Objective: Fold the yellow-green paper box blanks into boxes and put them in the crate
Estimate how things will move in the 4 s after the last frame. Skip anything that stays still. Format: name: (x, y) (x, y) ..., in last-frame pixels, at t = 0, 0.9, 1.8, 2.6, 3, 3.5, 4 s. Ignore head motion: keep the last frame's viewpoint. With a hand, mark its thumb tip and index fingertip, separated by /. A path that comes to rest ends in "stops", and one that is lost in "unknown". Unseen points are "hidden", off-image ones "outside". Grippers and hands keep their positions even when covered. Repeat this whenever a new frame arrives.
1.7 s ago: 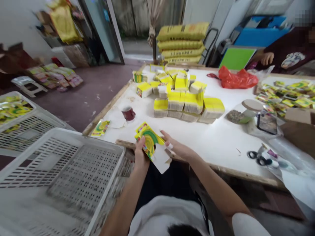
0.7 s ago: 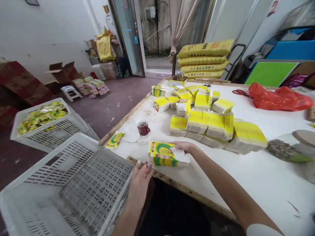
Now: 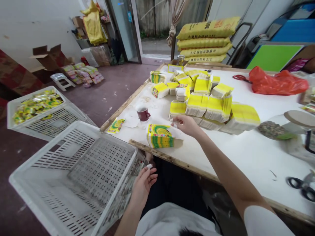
yellow-green paper box: hidden (161, 131) (145, 165) (160, 172) (170, 176) (163, 168) (166, 169)
left hand: (151, 169)/(150, 166) (161, 141)/(163, 139) (137, 164)/(147, 159) (157, 188)/(156, 158) (171, 187)/(167, 166) (166, 178)/(159, 162) (166, 181)/(163, 161)
right hand: (170, 125)/(170, 123) (170, 137)/(169, 131) (154, 179)/(159, 172) (172, 171)/(167, 176) (165, 171)/(159, 160) (169, 174)/(159, 162) (170, 177)/(164, 167)

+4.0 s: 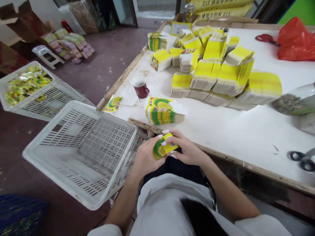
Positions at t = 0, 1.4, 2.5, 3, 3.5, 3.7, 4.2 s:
yellow-green paper box: (165, 146) (157, 139) (115, 132) stops
yellow-green paper box: hidden hidden (162, 106) (142, 135) (145, 138) (149, 141) (158, 144)
left hand: (166, 156)/(163, 138) (151, 138)/(146, 135) (111, 143)/(91, 146) (132, 146)/(138, 128) (133, 143)/(146, 137) (140, 140)/(142, 138) (165, 157)/(156, 137)
right hand: (170, 152)/(163, 144) (168, 145)/(164, 140) (169, 109)/(171, 107) (161, 137)/(161, 131) (155, 148)/(153, 141) (167, 140)/(160, 141) (166, 148)/(168, 128)

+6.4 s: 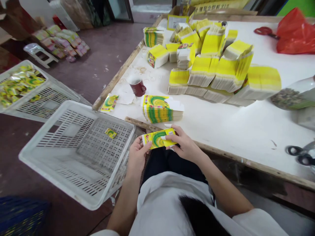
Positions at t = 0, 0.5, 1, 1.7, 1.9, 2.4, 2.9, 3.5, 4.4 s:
yellow-green paper box: (159, 138) (160, 136) (162, 138) (159, 138) (144, 137) (98, 157) stops
yellow-green paper box: hidden hidden hidden hidden hidden (160, 103) (132, 146) (145, 151) (146, 146)
left hand: (153, 141)/(148, 137) (156, 141)/(150, 139) (158, 143)/(155, 140) (157, 142)/(155, 142) (136, 142)/(134, 143) (114, 149)/(108, 152) (116, 155)/(137, 137) (137, 141)/(138, 143) (138, 146)/(140, 143)
right hand: (169, 144)/(164, 139) (168, 140)/(168, 124) (169, 134)/(169, 121) (168, 132)/(165, 121) (163, 132)/(159, 121) (166, 107)/(167, 104) (149, 154)/(151, 148) (151, 153)/(148, 148) (160, 144)/(158, 147)

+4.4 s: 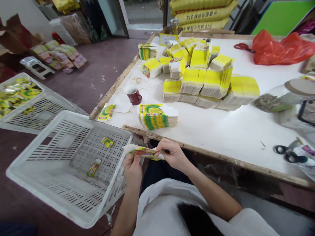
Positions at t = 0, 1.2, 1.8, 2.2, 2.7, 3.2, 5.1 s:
yellow-green paper box: (144, 152) (162, 153) (157, 151) (157, 152) (154, 151) (154, 152) (112, 146)
left hand: (136, 153)/(138, 150) (164, 164)/(159, 151) (155, 160)/(151, 146) (158, 159)/(152, 144) (150, 149)/(140, 141) (150, 149)/(142, 142) unknown
right hand: (158, 150)/(156, 153) (159, 153)/(150, 144) (165, 154)/(157, 147) (164, 155)/(157, 148) (166, 154)/(160, 152) (165, 155)/(160, 152) (161, 115)/(162, 111)

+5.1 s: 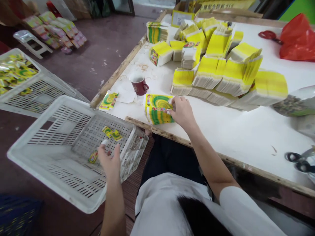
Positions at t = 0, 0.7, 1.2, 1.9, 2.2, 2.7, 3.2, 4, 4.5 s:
yellow-green paper box: (161, 103) (144, 147) (156, 160) (164, 151) (163, 145) (157, 144) stops
right hand: (168, 110)/(170, 106) (154, 158)/(157, 150) (170, 153)/(163, 158) (161, 159)/(156, 140) (173, 147)/(170, 131) (167, 148)/(161, 140) (171, 146)/(164, 141) stops

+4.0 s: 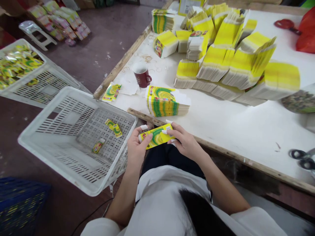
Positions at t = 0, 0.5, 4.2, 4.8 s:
yellow-green paper box: (157, 136) (156, 136) (105, 159) (105, 159)
yellow-green paper box: hidden hidden (138, 133) (148, 136)
right hand: (170, 138)/(164, 132) (170, 138)/(165, 133) (155, 141)/(156, 134) (167, 134)/(162, 136)

